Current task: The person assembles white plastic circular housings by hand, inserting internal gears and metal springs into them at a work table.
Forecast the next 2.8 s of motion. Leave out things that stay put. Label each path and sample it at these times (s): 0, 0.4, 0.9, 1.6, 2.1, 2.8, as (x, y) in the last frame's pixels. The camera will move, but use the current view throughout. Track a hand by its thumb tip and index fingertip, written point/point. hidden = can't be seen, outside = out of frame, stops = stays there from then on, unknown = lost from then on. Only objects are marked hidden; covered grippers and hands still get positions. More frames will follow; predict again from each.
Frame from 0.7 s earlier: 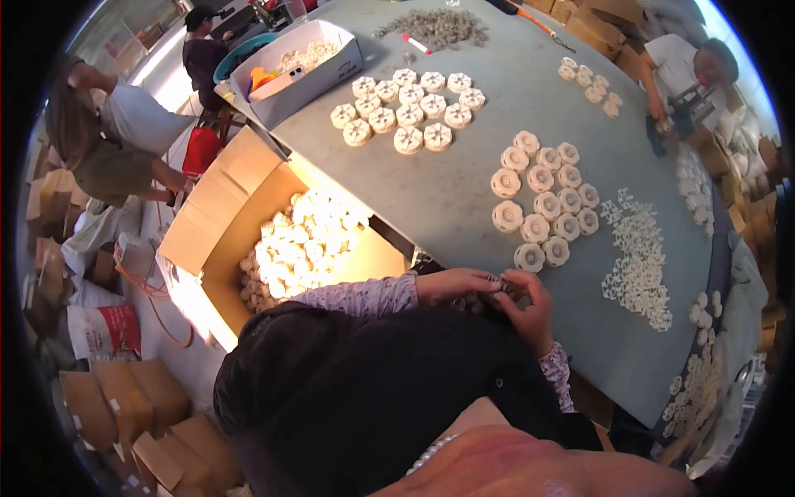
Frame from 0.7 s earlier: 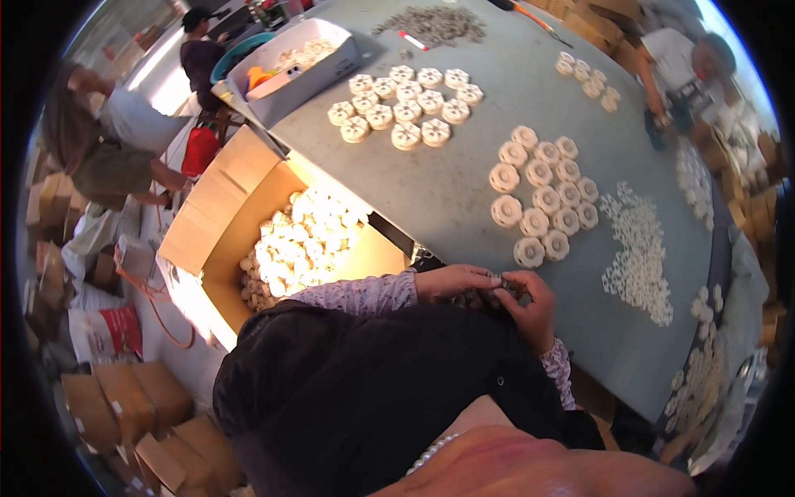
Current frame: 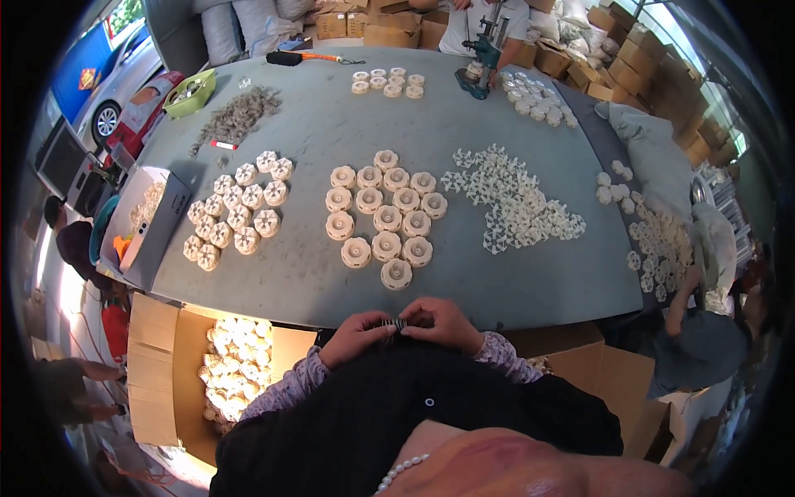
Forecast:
bunch of metal springs: (393, 326) (381, 315) (373, 322) (375, 313) (366, 317) (352, 306)
metal coil spring: hidden hidden hidden (398, 302) (387, 241) (388, 244)
metal coil spring: hidden hidden hidden hidden (380, 290) (364, 247)
left hand: (392, 326)/(397, 328) (378, 304)/(388, 309) (372, 295)/(388, 304) (390, 309)/(393, 305) (368, 286)/(385, 304) (349, 274)/(368, 278)
right hand: (406, 331)/(403, 319) (396, 319)/(393, 305) (395, 320)/(390, 305) (405, 311)/(406, 298) (394, 243)/(398, 230) (366, 253)/(362, 239)

